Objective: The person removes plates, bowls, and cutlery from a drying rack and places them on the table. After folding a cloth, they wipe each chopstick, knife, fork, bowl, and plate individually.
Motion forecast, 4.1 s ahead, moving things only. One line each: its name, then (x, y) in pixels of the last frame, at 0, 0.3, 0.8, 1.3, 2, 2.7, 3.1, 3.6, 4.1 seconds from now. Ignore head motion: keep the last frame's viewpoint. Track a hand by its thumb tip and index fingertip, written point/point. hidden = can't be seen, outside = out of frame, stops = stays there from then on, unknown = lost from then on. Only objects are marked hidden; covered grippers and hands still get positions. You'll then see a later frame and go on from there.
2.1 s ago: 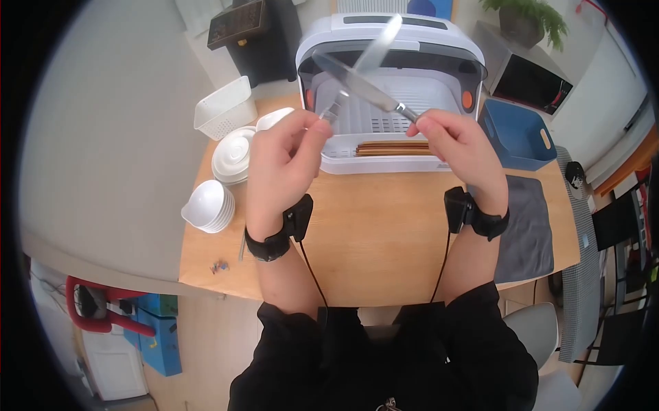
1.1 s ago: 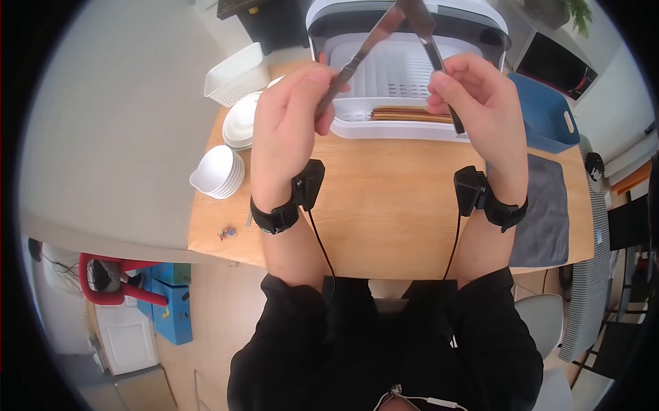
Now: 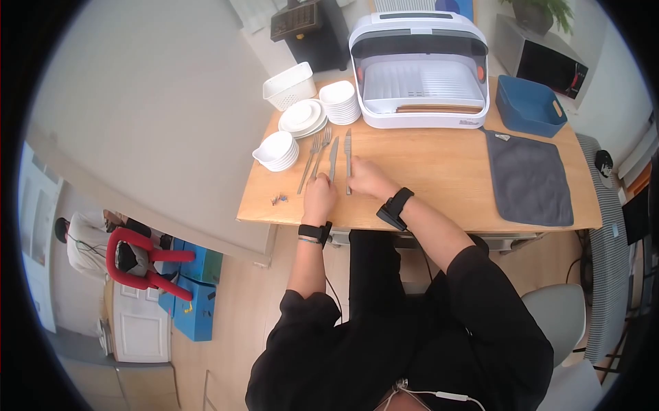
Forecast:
silver table knife: (348, 162) (350, 161) (348, 142) stops
bundle of wooden chopsticks: (439, 108) (439, 108) (439, 108) (444, 109) (437, 112) (435, 111) (430, 110) (421, 114) (420, 99)
left hand: (330, 183)/(327, 182) (331, 177)/(327, 176) (397, 107)/(390, 108) (406, 106)/(398, 111) (403, 109)/(401, 114) (407, 109)/(401, 110) (413, 103)/(403, 112) (410, 131)/(405, 116) (413, 108)/(408, 98)
right hand: (350, 176)/(353, 170) (349, 186)/(353, 184) (416, 199)/(414, 188) (450, 129)/(448, 120) (436, 128)/(434, 112) (436, 123)/(434, 113) (436, 120)/(434, 112) (433, 127)/(432, 112) (428, 116)/(428, 106)

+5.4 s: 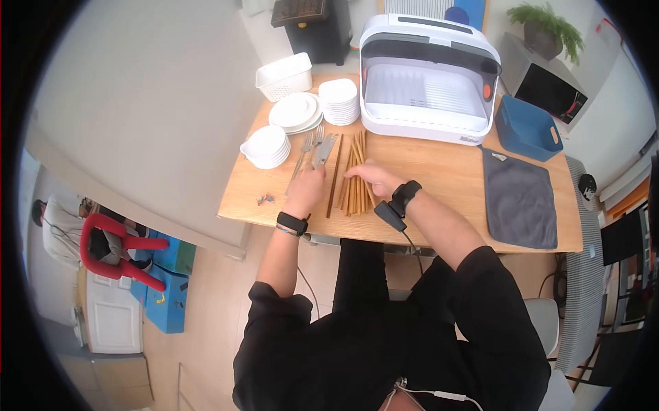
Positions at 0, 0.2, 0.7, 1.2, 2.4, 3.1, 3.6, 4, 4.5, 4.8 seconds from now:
bundle of wooden chopsticks: (353, 175) (345, 169) (351, 165) stops
dark gray cloth: (520, 198) (520, 198) (520, 198) (528, 199) (457, 192) (457, 183) (451, 175) (447, 180) (444, 182) (441, 182)
left hand: (321, 176)/(320, 172) (328, 177)/(326, 175) (377, 193)/(378, 187) (362, 187)/(359, 180) (384, 173)/(385, 164) (383, 179)/(398, 174) (399, 169)/(391, 168) (385, 176)/(380, 176) (381, 181)/(374, 178) (380, 180)/(374, 176)
right hand: (346, 174)/(344, 174) (348, 171)/(347, 170) (436, 184)/(437, 175) (495, 238)/(500, 223) (451, 248)/(448, 240) (472, 215)/(473, 208) (478, 165)/(485, 163) (498, 213)/(501, 209) (500, 203)/(502, 200) (470, 172)/(470, 168)

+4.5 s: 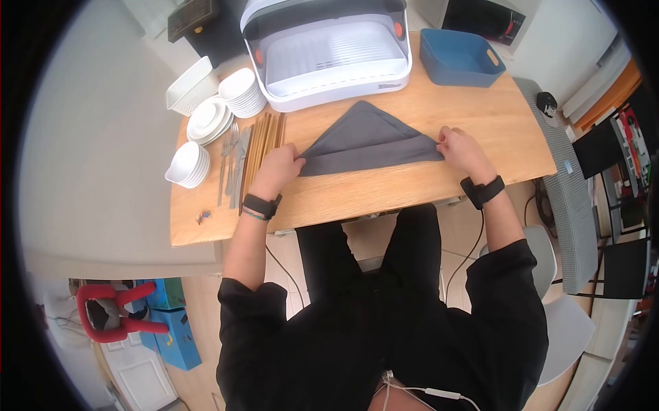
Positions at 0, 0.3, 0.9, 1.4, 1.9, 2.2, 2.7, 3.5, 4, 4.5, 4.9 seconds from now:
dark gray cloth: (367, 141) (362, 142) (353, 143) (354, 142) (353, 141) (358, 141) (357, 142) (367, 146) (350, 142) (334, 151) (329, 154)
left hand: (302, 161)/(295, 160) (301, 159)/(294, 157) (301, 160)/(292, 159) (298, 152)/(290, 160) (299, 155)/(286, 165) (288, 163)/(282, 165) (292, 163)/(283, 169) (304, 171)/(295, 167) (292, 170)/(296, 162) (290, 167)/(295, 162) (296, 178)/(295, 163)
right hand: (444, 144)/(445, 141) (397, 121)/(396, 116) (370, 105)/(377, 105) (384, 105)/(385, 98) (373, 161)/(368, 138) (438, 150)/(437, 140) (434, 149)/(440, 144) (446, 139)/(444, 137) (320, 163)/(317, 157) (301, 183)/(291, 168) (354, 165)/(345, 149)

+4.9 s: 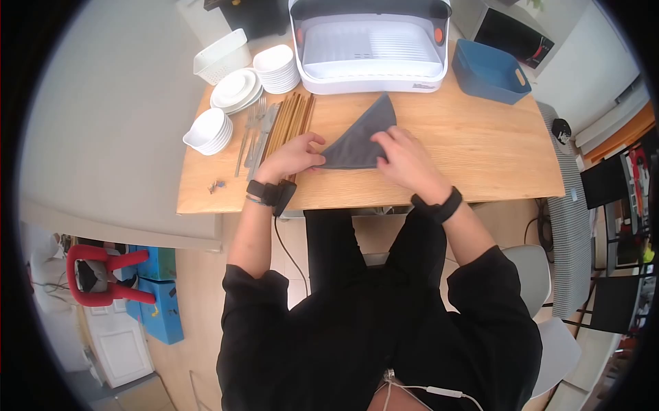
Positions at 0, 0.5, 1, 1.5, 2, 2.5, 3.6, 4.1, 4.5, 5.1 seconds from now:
dark gray cloth: (366, 140) (368, 144) (367, 144) (366, 146) (373, 135) (379, 136) (392, 145) (377, 143) (381, 143) (370, 119)
left hand: (323, 160)/(322, 145) (323, 161)/(324, 145) (324, 161)/(325, 146) (319, 151)/(324, 142) (319, 140)/(327, 134) (336, 151)/(338, 148) (380, 161)/(376, 144) (383, 177)/(387, 163) (394, 183)/(402, 160) (367, 108)/(373, 101)
right hand: (385, 155)/(379, 138) (377, 129)/(375, 125) (376, 107)/(376, 110) (397, 123)/(386, 115) (440, 140)/(430, 129) (443, 148)/(433, 136) (428, 158)/(438, 151) (417, 146)/(424, 145) (422, 152)/(421, 143) (401, 121)/(392, 93)

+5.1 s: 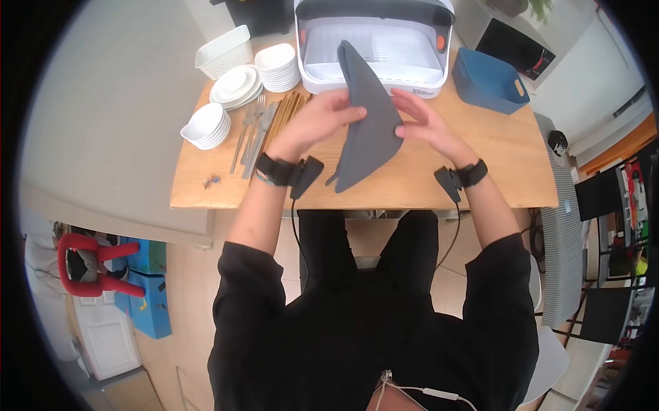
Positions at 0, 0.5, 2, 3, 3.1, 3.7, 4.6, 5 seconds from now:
dark gray cloth: (369, 121) (376, 83) (367, 59) (385, 36) (384, 33) (379, 32) (402, 39) (395, 40)
left hand: (366, 111)/(372, 104) (362, 70)/(366, 56) (349, 55)/(349, 39) (366, 26)/(350, 10) (366, 26)/(347, 9) (370, 37)/(351, 3) (308, 40)/(305, 36) (307, 129)/(300, 130)
right hand: (399, 125)/(391, 98) (409, 68)/(402, 57) (407, 58)/(392, 42) (370, 32)/(362, 30) (375, 29)/(368, 26) (386, 26)/(369, 24) (398, 36)/(399, 28) (399, 47)/(392, 30)

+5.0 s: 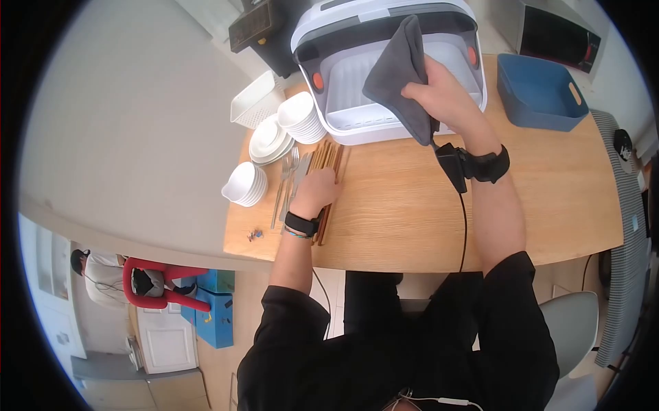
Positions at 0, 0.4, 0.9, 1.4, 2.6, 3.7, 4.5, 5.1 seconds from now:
dark gray cloth: (399, 77) (407, 73) (410, 60) (412, 82) (483, 65) (433, 60) (504, 43) (473, 74)
single wooden chopstick: hidden (351, 176) (395, 111) (393, 130) (436, 104) (459, 25) (385, 54) (418, 115)
left hand: (337, 184)/(331, 185) (350, 183)/(343, 183) (395, 108)/(389, 110) (395, 131)/(391, 125) (427, 117)/(425, 112) (408, 104)/(406, 113) (302, 75)/(312, 73) (386, 104)/(380, 103)
right hand: (404, 87)/(395, 64) (401, 67)/(398, 56) (444, 37)/(408, 24) (411, 51)/(387, 46) (515, 31)/(484, 34) (432, 39)/(425, 49) (495, 40)/(511, 33) (480, 33)/(455, 30)

